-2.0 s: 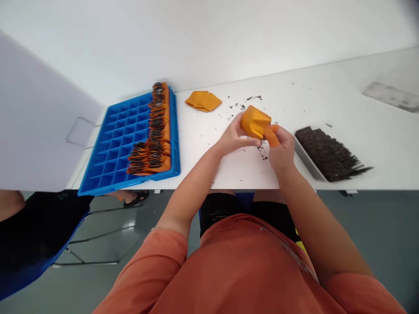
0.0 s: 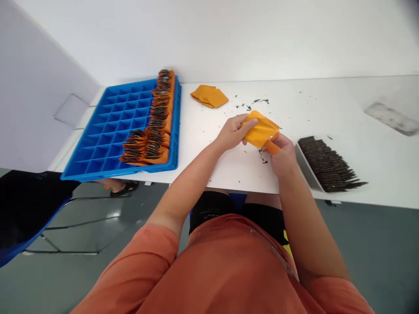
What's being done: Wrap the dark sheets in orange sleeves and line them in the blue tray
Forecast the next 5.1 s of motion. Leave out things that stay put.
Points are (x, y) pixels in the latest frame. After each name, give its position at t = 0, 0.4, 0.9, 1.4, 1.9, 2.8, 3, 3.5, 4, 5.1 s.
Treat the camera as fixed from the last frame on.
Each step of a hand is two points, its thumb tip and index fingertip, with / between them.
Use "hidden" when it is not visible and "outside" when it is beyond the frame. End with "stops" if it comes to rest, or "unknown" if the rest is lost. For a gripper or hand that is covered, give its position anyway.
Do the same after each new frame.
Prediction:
orange sleeve: (261, 129) (268, 138) (277, 137) (270, 141) (269, 140) (270, 141) (266, 143) (256, 136) (250, 130) (255, 133)
left hand: (263, 117)/(258, 128) (266, 124)/(259, 140) (268, 129)/(256, 143) (268, 127)/(257, 142) (269, 127)/(256, 142) (276, 146)/(261, 139) (267, 164)/(276, 130) (264, 148)/(261, 130) (265, 143)/(252, 128) (259, 149)/(256, 132)
right hand: (259, 140)/(265, 141) (259, 140)/(263, 140) (265, 136)/(274, 146) (257, 139)/(262, 143) (260, 138)/(266, 132) (267, 135)/(271, 139) (262, 141)/(266, 137) (261, 135)/(266, 126) (304, 159)/(296, 148) (323, 126)/(313, 140)

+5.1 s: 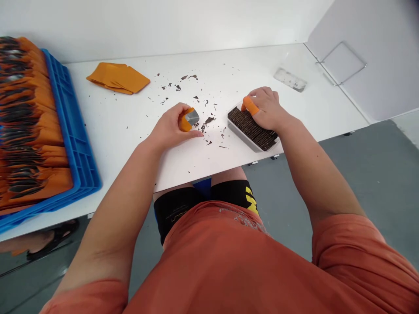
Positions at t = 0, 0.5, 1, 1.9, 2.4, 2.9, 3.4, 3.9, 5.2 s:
orange sleeve: (189, 120) (189, 119) (189, 121) (190, 123) (190, 123) (190, 122) (189, 120) (189, 114) (182, 108)
dark rectangular sheet: hidden hidden hidden hidden hidden (256, 118) (257, 110) (213, 103) (189, 109)
left hand: (199, 135)/(190, 118) (199, 135)/(190, 118) (199, 136)/(191, 120) (202, 136)/(193, 122) (202, 137)/(193, 123) (201, 136)/(193, 123) (203, 135)/(192, 118) (212, 134)/(194, 107) (200, 112)/(180, 95)
right hand: (244, 98)/(243, 113) (254, 92)/(260, 115) (248, 114)/(248, 110) (243, 103)/(246, 115) unknown

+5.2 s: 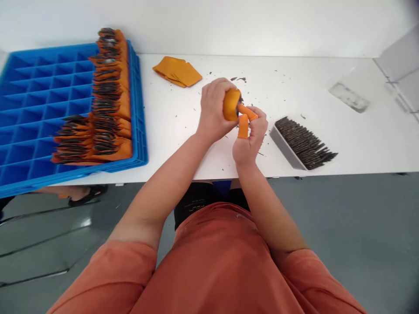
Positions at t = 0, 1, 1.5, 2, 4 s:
orange sleeve: (232, 105) (236, 113) (194, 119) (63, 117) (79, 130)
left hand: (248, 111)/(234, 92) (239, 125)/(244, 100) (191, 111)/(187, 117) (54, 111)/(51, 120) (106, 120)/(104, 128)
right hand: (243, 119)/(235, 105) (251, 121)/(245, 118) (224, 128)/(223, 118) (220, 132)/(215, 127) (210, 141)/(209, 134)

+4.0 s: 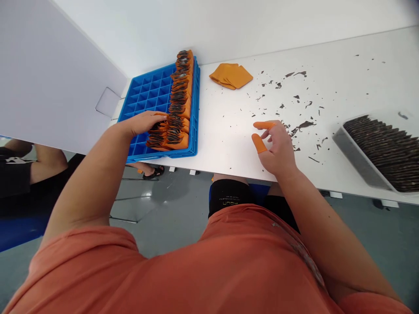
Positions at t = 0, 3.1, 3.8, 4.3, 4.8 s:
left hand: (174, 116)/(171, 122) (156, 123)/(168, 122) (158, 131)/(162, 113) (159, 141)/(119, 78) (250, 103)/(231, 89)

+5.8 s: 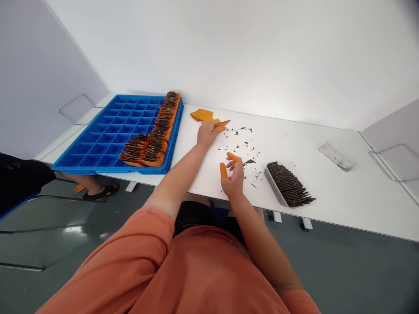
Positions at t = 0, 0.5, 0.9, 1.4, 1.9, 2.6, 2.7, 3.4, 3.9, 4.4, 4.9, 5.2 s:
orange sleeve: (221, 125) (229, 145) (230, 151) (230, 144) (237, 153) (236, 160) (236, 158) (233, 161) (234, 157) (235, 157) (234, 162) (235, 162)
orange sleeve: hidden hidden (235, 158) (242, 158) stops
left hand: (218, 125)/(218, 127) (229, 145)/(228, 145) (234, 157)/(232, 152) (233, 148)/(232, 145) (236, 164)/(240, 149) (241, 169)/(242, 160) (243, 167)/(238, 162) (238, 171)/(238, 161) (236, 165)/(235, 153) (236, 166)/(237, 152) (242, 168)/(237, 161) (241, 168)/(238, 161)
right hand: (223, 164)/(226, 156) (236, 160)/(246, 152) (239, 157)/(241, 161) (243, 156)/(250, 155) (242, 156)/(244, 161) (242, 157)/(243, 157) (240, 157)/(244, 154) (233, 159)/(237, 166) (235, 162)/(237, 161) (235, 159)/(237, 163) (235, 161)/(241, 162) (237, 160)/(243, 158)

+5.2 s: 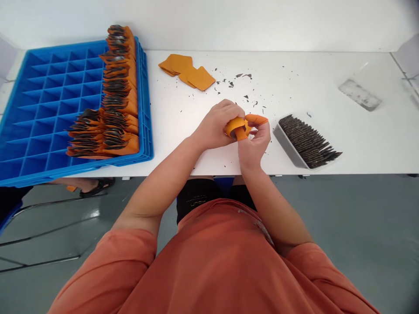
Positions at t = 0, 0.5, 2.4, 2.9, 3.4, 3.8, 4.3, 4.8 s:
orange sleeve: (236, 126) (230, 121) hidden (230, 122) stops
right hand: (238, 124)/(245, 120) (240, 121)/(246, 116) (329, 91)/(301, 118) (309, 108)/(288, 114) (300, 104)/(292, 122) (307, 105)/(296, 121) (307, 124)/(302, 126) (304, 123)/(295, 126)

